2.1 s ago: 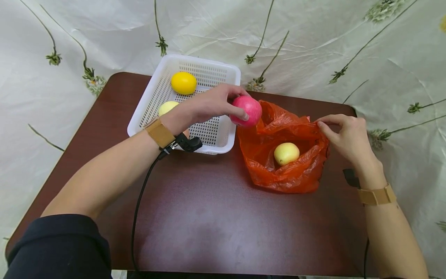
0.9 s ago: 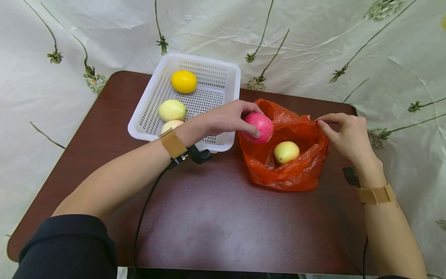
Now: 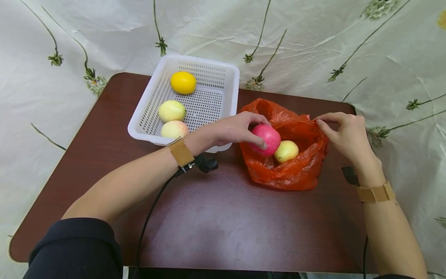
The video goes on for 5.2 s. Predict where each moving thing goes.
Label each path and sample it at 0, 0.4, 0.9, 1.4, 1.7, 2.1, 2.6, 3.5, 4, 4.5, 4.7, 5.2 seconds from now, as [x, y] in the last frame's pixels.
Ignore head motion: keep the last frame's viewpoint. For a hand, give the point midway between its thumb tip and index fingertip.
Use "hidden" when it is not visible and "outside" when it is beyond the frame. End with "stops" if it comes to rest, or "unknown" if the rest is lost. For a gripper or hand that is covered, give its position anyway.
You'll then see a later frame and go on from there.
pink-red round fruit: [265, 140] [268, 149] [269, 152] [269, 155] [268, 158] [269, 160] [268, 161] stops
left hand: [260, 140] [263, 148] [264, 151] [265, 155] [264, 157] [264, 159] [265, 162] [263, 165] [264, 164] [267, 163] stops
right hand: [307, 120] [306, 121] [306, 120] [306, 120] [306, 120] [304, 121] [302, 123] [301, 123] stops

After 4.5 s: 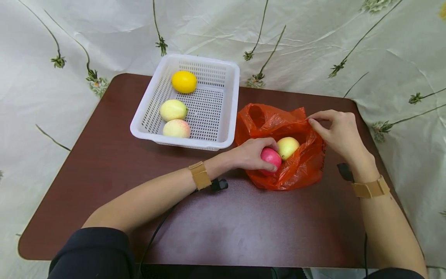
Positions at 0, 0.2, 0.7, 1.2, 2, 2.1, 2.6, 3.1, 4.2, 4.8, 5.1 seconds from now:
left hand: [268, 160] [269, 160] [269, 159] [263, 153] [251, 137] [249, 134] [246, 126] [248, 122] [246, 125] [245, 127] [244, 129]
right hand: [300, 120] [299, 120] [299, 119] [300, 119] [302, 118] [303, 117] [308, 120] [309, 131] [271, 172] [279, 172] [281, 175]

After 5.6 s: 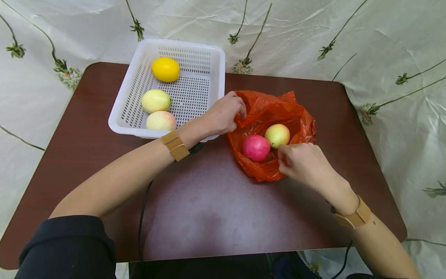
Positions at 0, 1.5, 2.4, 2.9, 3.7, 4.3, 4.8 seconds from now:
pink-red round fruit: [256, 148] [256, 148] [261, 152] [270, 155] [285, 158] [294, 156] [296, 155]
red plastic bag: [272, 136] [272, 136] [275, 135] [278, 135] [279, 134] [280, 136] [284, 139]
left hand: [230, 121] [234, 123] [235, 120] [240, 118] [236, 119] [227, 125] [215, 133]
right hand: [275, 162] [265, 176] [277, 170] [296, 159] [317, 156] [333, 147] [340, 144]

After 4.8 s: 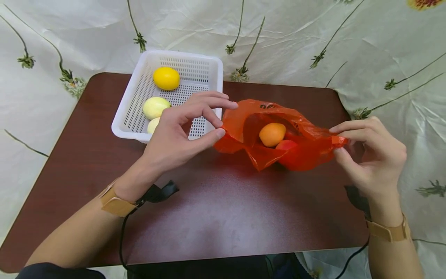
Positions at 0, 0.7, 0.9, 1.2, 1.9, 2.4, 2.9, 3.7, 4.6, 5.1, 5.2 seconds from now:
pink-red round fruit: [289, 153] [274, 157] [274, 164] [274, 172] [255, 192] [249, 188] [249, 182] [249, 182] hidden hidden hidden
red plastic bag: [276, 137] [268, 146] [266, 153] [263, 161] [230, 168] [221, 162] [220, 159] [216, 157] [211, 173] stops
pale yellow pear: [272, 134] [249, 147] [249, 154] [246, 165] [220, 196] [210, 191] [208, 178] stops
left hand: [212, 131] [185, 141] [179, 145] [167, 155] [117, 103] [129, 82] [150, 97] [155, 109] [200, 161] [208, 159] [210, 159]
right hand: [329, 142] [344, 131] [345, 131] [350, 131] [315, 109] [294, 101] [284, 104] [282, 105] [236, 110] [218, 119] [215, 121]

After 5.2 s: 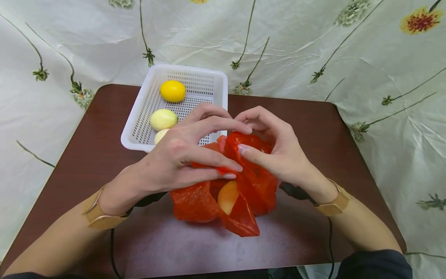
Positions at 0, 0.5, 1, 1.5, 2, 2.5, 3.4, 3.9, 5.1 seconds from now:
left hand: [228, 173] [226, 174] [230, 174] [234, 170] [227, 155] [221, 141] [223, 147] [211, 141] [215, 154]
right hand: [229, 136] [226, 142] [226, 164] [224, 162] [227, 152] [226, 150] [224, 154] [226, 153] [229, 164]

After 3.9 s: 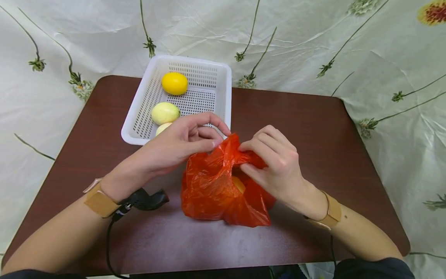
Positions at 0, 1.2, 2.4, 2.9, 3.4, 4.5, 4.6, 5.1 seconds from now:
red plastic bag: [226, 185] [229, 187] [226, 185] [225, 185] [222, 183] [212, 174] [211, 172] [208, 169]
left hand: [214, 139] [219, 153] [216, 156] [210, 153] [200, 149] [176, 135] [174, 134] [172, 133]
right hand: [230, 151] [233, 163] [228, 167] [236, 175] [250, 181] [270, 180] stops

